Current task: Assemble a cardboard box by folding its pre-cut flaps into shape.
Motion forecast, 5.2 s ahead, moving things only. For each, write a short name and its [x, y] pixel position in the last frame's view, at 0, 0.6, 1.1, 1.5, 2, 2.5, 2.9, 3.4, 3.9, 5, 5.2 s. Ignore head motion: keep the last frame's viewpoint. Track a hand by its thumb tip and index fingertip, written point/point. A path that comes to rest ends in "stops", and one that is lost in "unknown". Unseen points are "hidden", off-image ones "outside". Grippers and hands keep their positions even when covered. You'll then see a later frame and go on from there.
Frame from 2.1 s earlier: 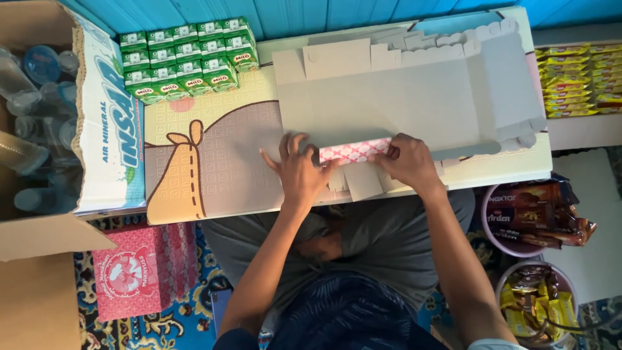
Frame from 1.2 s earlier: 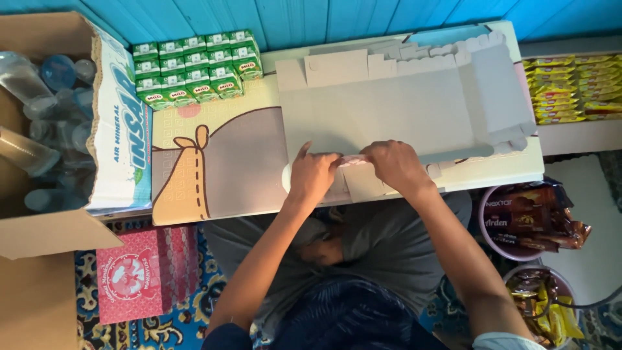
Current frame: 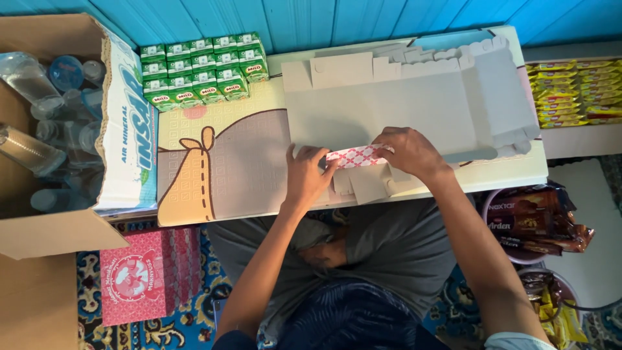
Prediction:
flat gray cardboard box blank with pink patterned underside: [387, 117] [382, 117] [384, 118] [392, 126] [396, 136] [398, 132] [397, 130] [400, 132] [399, 134] stops
left hand: [338, 162]/[329, 154] [335, 166]/[325, 145] [348, 207]/[338, 172] [328, 120]/[325, 111] [323, 93]/[314, 75] [324, 90]/[322, 86] [323, 89]/[322, 86] stops
right hand: [377, 154]/[376, 146] [376, 152]/[372, 139] [382, 187]/[378, 168] [393, 110]/[390, 101] [355, 89]/[349, 73] [333, 89]/[335, 76] [335, 82]/[337, 68] [380, 54]/[377, 61] [374, 58]/[374, 72] [385, 79]/[378, 57] [428, 60]/[418, 57]

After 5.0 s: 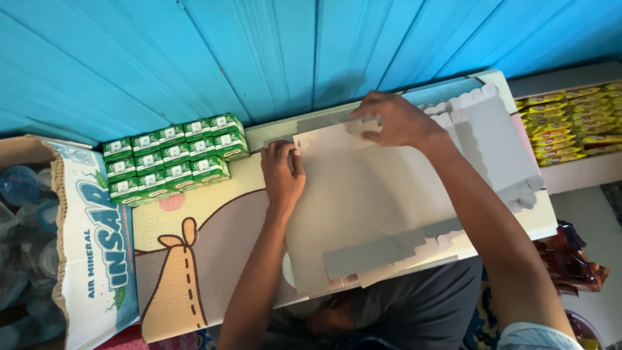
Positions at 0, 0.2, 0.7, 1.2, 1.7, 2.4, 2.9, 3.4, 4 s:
flat gray cardboard box blank with pink patterned underside: [389, 191] [387, 195] [387, 198] [383, 205] [387, 204] [387, 206] [387, 206] [378, 209] [371, 213]
left hand: [295, 152]/[295, 149] [295, 151]/[295, 148] [294, 151]/[293, 151] [295, 160]/[291, 162] [294, 160]/[290, 163] [293, 160]/[289, 161] [293, 159]/[291, 163] [288, 158]/[286, 164] [242, 156]/[240, 154]
right hand: [364, 136]/[354, 115] [405, 112]/[394, 112] [464, 105]/[451, 101] [450, 113]/[442, 115] [448, 116]/[446, 119] [450, 111]/[442, 119] [453, 125]/[453, 119] [450, 133]/[447, 112] [500, 229]/[485, 238]

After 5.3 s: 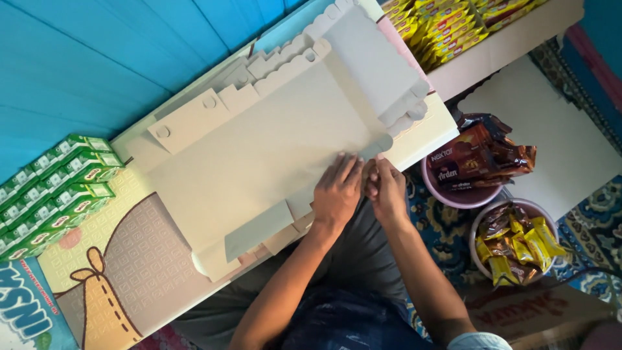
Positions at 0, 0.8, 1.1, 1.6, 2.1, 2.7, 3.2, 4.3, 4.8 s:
flat gray cardboard box blank with pink patterned underside: [266, 163] [266, 167] [263, 160] [260, 167] [276, 155] [279, 147] [276, 147] [269, 147] [272, 141]
left hand: [361, 169]/[363, 159] [361, 171]/[364, 164] [366, 179]/[367, 171] [317, 249]/[318, 246] [295, 219]/[292, 210] [297, 220]/[301, 206] [297, 220]/[301, 206] [259, 237]/[257, 236] [265, 238]/[263, 232]
right hand: [379, 159]/[373, 172] [378, 157]/[369, 160] [380, 154]/[370, 161] [380, 175]/[375, 179] [322, 209]/[315, 202] [316, 202]/[314, 213] [316, 200]/[314, 210] [279, 235]/[275, 231] [275, 223]/[279, 233]

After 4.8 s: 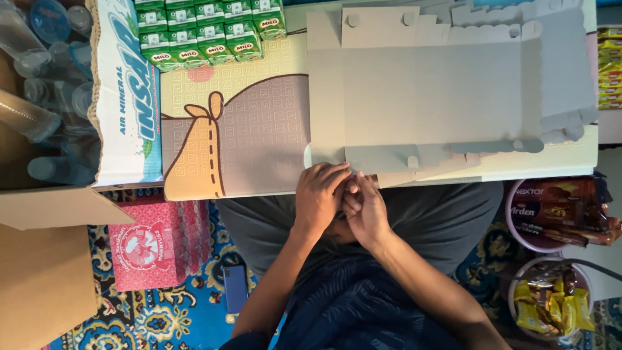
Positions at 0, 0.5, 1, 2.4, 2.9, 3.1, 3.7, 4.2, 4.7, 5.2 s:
flat gray cardboard box blank with pink patterned underside: [424, 93] [424, 94] [421, 96] [418, 86] [416, 85] [415, 86] [411, 88] [415, 87] [413, 89] [412, 93]
left hand: [347, 180]/[352, 173] [346, 179]/[351, 171] [350, 176]/[349, 156] [342, 160]/[353, 129] [350, 140]/[349, 119] [349, 142]/[346, 123] [349, 148]/[347, 128] [355, 148]/[346, 125] [354, 149]/[346, 126] [385, 166]/[387, 136]
right hand: [359, 173]/[359, 183] [358, 173]/[359, 181] [358, 185]/[354, 176] [401, 162]/[401, 136] [398, 139]/[404, 134] [397, 142]/[405, 134] [397, 145]/[398, 137] [392, 143]/[403, 133] [393, 145]/[397, 133] [429, 171]/[430, 135]

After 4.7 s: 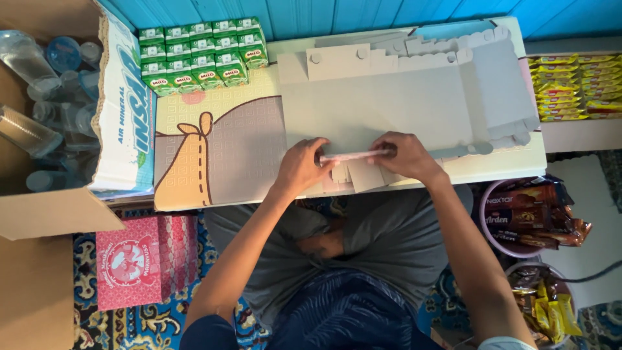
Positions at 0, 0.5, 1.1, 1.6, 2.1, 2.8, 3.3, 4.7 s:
left hand: [336, 164]/[328, 145] [364, 178]/[365, 152] [356, 158]/[358, 152] [354, 174]/[363, 152] [347, 162]/[356, 152] [353, 198]/[354, 155] [316, 207]/[308, 172] [306, 175]/[307, 169]
right hand: [370, 160]/[374, 150] [403, 181]/[401, 150] [398, 160]/[399, 157] [431, 171]/[428, 152] [434, 161]/[430, 154] [408, 120]/[408, 113] [312, 143]/[305, 107] [307, 164]/[292, 127]

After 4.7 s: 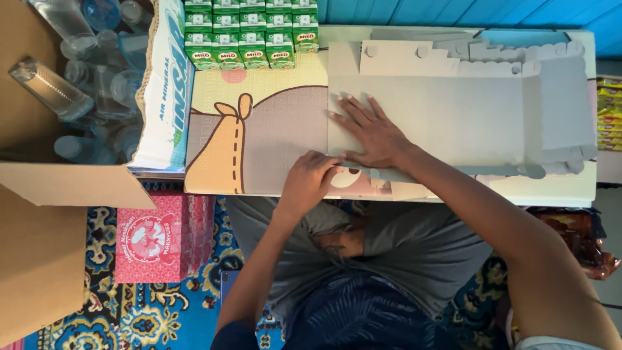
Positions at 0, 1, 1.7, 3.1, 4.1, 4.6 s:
left hand: [339, 170]/[340, 163] [345, 160]/[327, 160] [339, 161]/[330, 154] [341, 155]/[328, 143] [336, 128]/[325, 95] [339, 128]/[331, 99]
right hand: [339, 158]/[329, 116] [340, 161]/[331, 116] [361, 157]/[338, 122] [341, 158]/[329, 110] [330, 180]/[334, 151] [346, 159]/[347, 159]

